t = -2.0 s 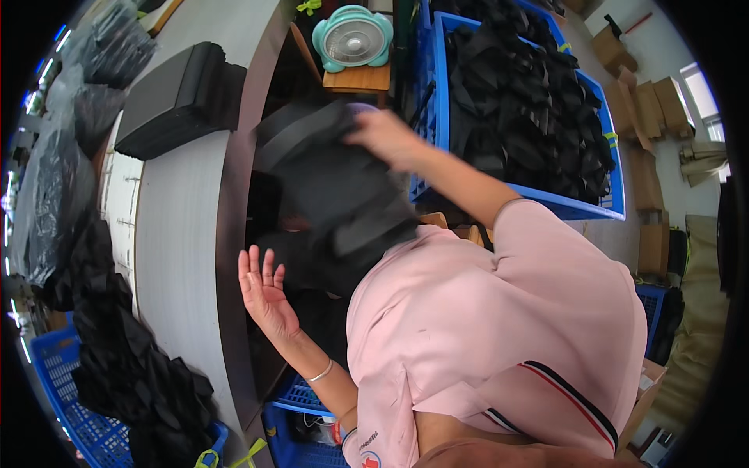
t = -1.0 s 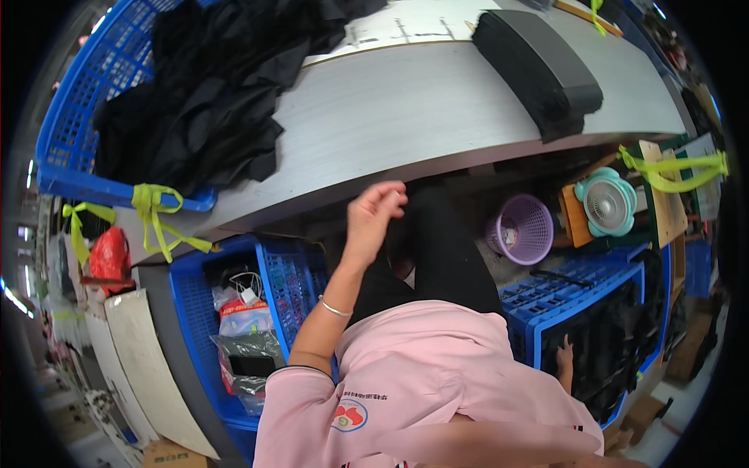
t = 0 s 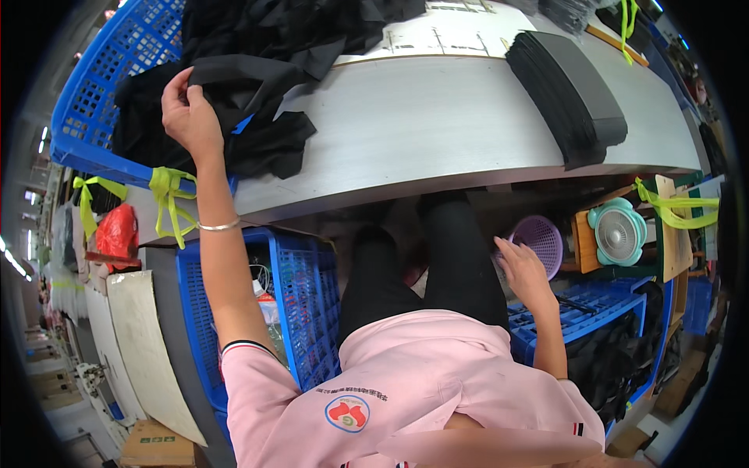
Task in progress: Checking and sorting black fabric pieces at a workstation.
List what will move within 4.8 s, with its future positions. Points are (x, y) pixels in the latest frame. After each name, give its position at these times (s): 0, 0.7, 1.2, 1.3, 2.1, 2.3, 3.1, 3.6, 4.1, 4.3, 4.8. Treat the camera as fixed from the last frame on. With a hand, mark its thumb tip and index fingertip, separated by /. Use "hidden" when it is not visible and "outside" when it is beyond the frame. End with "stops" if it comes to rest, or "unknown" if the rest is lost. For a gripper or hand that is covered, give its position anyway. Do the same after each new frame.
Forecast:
black fabric pouch with strap: (243, 84) (424, 117) (429, 88) (430, 83) (490, 193) (465, 188) (452, 241) (456, 309) (471, 294) (435, 248) (426, 260)
left hand: (195, 82)/(194, 71) (391, 179)/(386, 169) (431, 112)/(429, 95) (443, 120)/(443, 117) (479, 258)/(482, 253) (447, 167)/(458, 170) (459, 213)/(454, 215) (447, 280)/(458, 270) (398, 261)/(410, 258) (500, 201)/(505, 179) (469, 169)/(471, 163)
right hand: (506, 261)/(501, 239) (433, 198)/(429, 173) (453, 167)/(447, 149) (445, 162)/(438, 144) (463, 135)/(464, 128) (442, 148)/(440, 143) (470, 210)/(473, 195) (438, 243)/(436, 254) (454, 281)/(449, 285) (407, 283)/(403, 286) (468, 242)/(480, 232)

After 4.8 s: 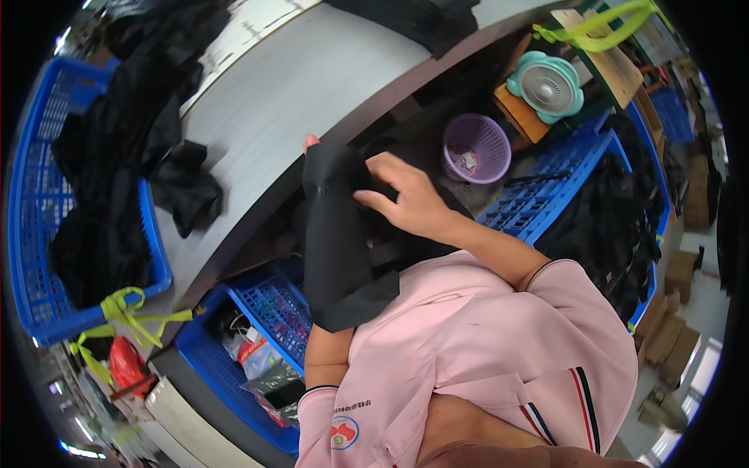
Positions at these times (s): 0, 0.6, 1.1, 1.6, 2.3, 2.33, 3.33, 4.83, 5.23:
black fabric pouch with strap: (342, 234) (404, 154) (358, 126) (272, 82) (276, 84) (276, 85) (265, 76) (264, 84) (264, 84)
dark gray padding sheet: outside outside outside outside outside outside outside (352, 21) (359, 154)
left hand: (318, 128)/(326, 118) (366, 124)/(374, 111) (330, 149)/(340, 130) (266, 164)/(267, 145) (244, 113)/(267, 102) (247, 112)/(270, 102) (287, 123)/(277, 116) (338, 132)/(351, 112) (324, 173)/(392, 132)
right hand: (363, 194)/(371, 177) (427, 95)/(422, 115) (393, 119)/(392, 80) (340, 25)/(339, 29) (293, 126)/(306, 121) (295, 127)/(305, 122) (324, 82)/(332, 75) (393, 89)/(402, 87) (401, 207)/(407, 210)

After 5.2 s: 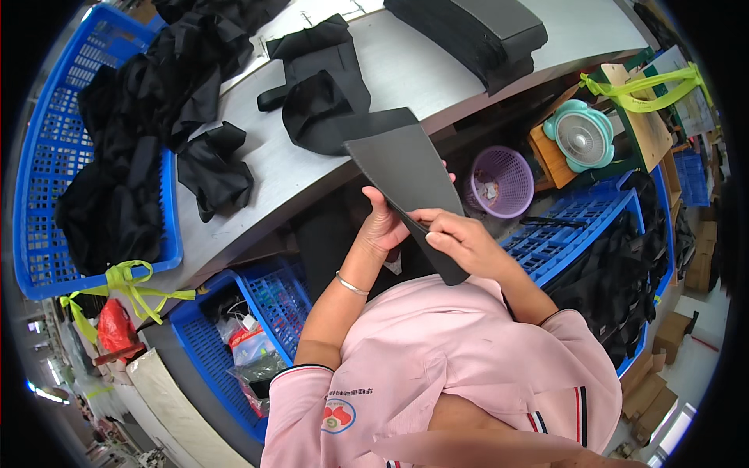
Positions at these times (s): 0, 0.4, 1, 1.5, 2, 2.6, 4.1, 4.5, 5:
black fabric pouch with strap: (321, 87) (321, 87) (323, 74) (388, 90) (405, 115) (399, 119) (371, 105) (381, 114) (369, 168)
dark gray padding sheet: (404, 181) (389, 190) (383, 169) hidden hidden hidden hidden hidden hidden
left hand: (366, 191)/(433, 160) (396, 177)/(399, 165) (295, 130)/(306, 97) (427, 197)/(442, 155) (407, 189)/(381, 140) (397, 198)/(392, 152) (385, 190)/(378, 184) (364, 212)/(361, 207) (358, 190)/(353, 176)
right hand: (431, 238)/(435, 241) (436, 215)/(443, 183) (414, 193)/(405, 163) (401, 158)/(395, 151) (429, 122)/(407, 113) (427, 134)/(404, 128) (367, 173)/(360, 161) (379, 185)/(375, 174) (445, 189)/(443, 182)

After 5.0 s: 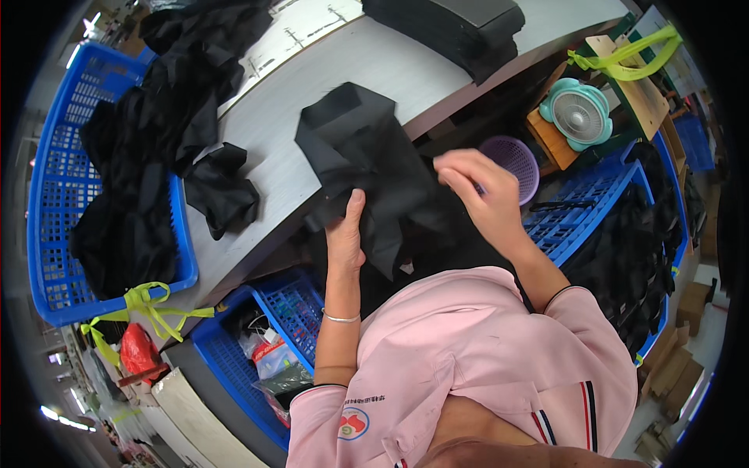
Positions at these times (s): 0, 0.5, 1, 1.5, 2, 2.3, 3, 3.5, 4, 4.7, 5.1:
black fabric pouch with strap: (369, 170) (394, 198) (397, 189) (405, 199) (392, 205) (406, 204) (660, 264) hidden hidden hidden hidden
black fabric pouch with strap: (221, 190) (221, 190) (221, 190) (221, 190) (221, 190) (221, 190) (221, 190) (221, 190) (221, 190) (327, 149) (349, 153)
left hand: (360, 192)/(356, 180) (370, 205)/(361, 182) (364, 197)/(362, 180) (385, 202)/(373, 186) (368, 201)/(365, 182) (397, 204)/(384, 181) (400, 194)/(400, 180) (362, 205)/(360, 196) (228, 204)/(202, 221) (345, 186)/(314, 169) (300, 187)/(294, 184)
right hand: (443, 182)/(440, 175) (417, 199)/(434, 193) (432, 181)/(424, 180) (425, 190)/(451, 190) (421, 206)/(440, 198) (428, 209)/(447, 199) (674, 278)/(676, 274) (589, 197)/(594, 183) (362, 205)/(344, 198) (350, 145)/(346, 135) (377, 142)/(373, 143)

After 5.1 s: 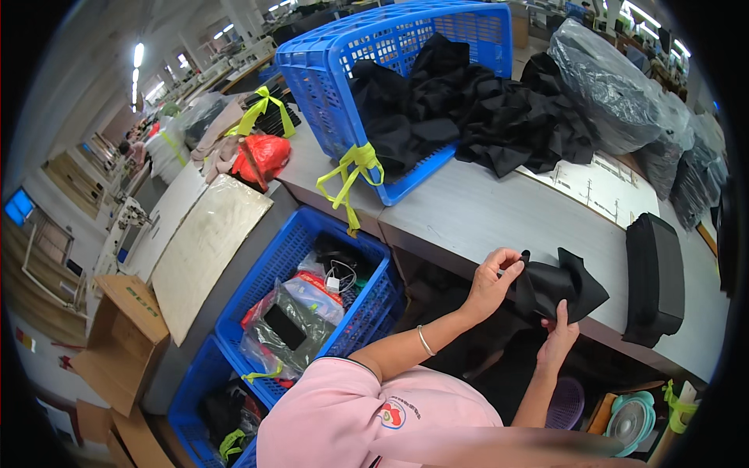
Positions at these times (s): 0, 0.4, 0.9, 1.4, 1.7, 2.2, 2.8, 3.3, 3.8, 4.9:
black fabric pouch with strap: (556, 288) (548, 290) (558, 299) (563, 291) (567, 322) (574, 328) (518, 306) (517, 369) (501, 328) (516, 286)
left hand: (523, 268)/(520, 262) (513, 263)/(515, 252) (514, 286)/(531, 269) (565, 335)/(572, 327) (539, 397)/(545, 394) (553, 332)/(550, 339) (539, 256)/(542, 261) (529, 336)/(532, 346) (555, 293)/(565, 285) (530, 322)/(535, 313)
right hand: (564, 301)/(559, 298) (561, 302)/(557, 298) (569, 312)/(562, 307) (546, 330)/(547, 325) (552, 314)/(552, 311) (586, 305)/(577, 307) (543, 341)/(557, 330) (543, 325)/(544, 326) (467, 336)/(465, 338) (563, 312)/(590, 296)

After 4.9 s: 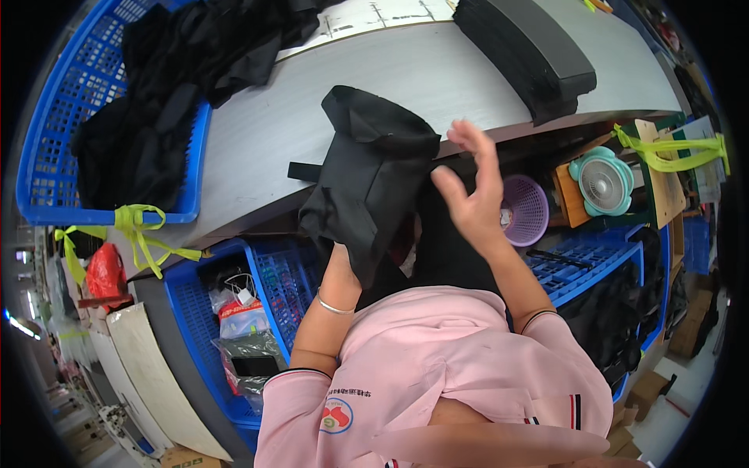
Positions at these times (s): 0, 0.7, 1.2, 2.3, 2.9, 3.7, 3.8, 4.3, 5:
black fabric pouch with strap: (365, 175) (364, 193) (345, 179) (358, 111) (375, 112) (373, 75) (359, 91) (377, 81) (373, 80)
left hand: (413, 198)/(412, 181) (345, 208)/(372, 181) (302, 227)/(335, 207) (298, 162)/(303, 158) (348, 131)/(369, 114) (347, 131)/(340, 113) (323, 127)/(309, 110) (348, 127)/(321, 102) (364, 164)/(346, 139)
right hand: (439, 165)/(459, 123) (416, 165)/(422, 130) (419, 156)/(414, 143) (432, 114)/(430, 101) (404, 117)/(404, 114) (377, 143)/(381, 126) (410, 106)/(422, 102) (442, 109)/(446, 85) (553, 41)/(556, 47)

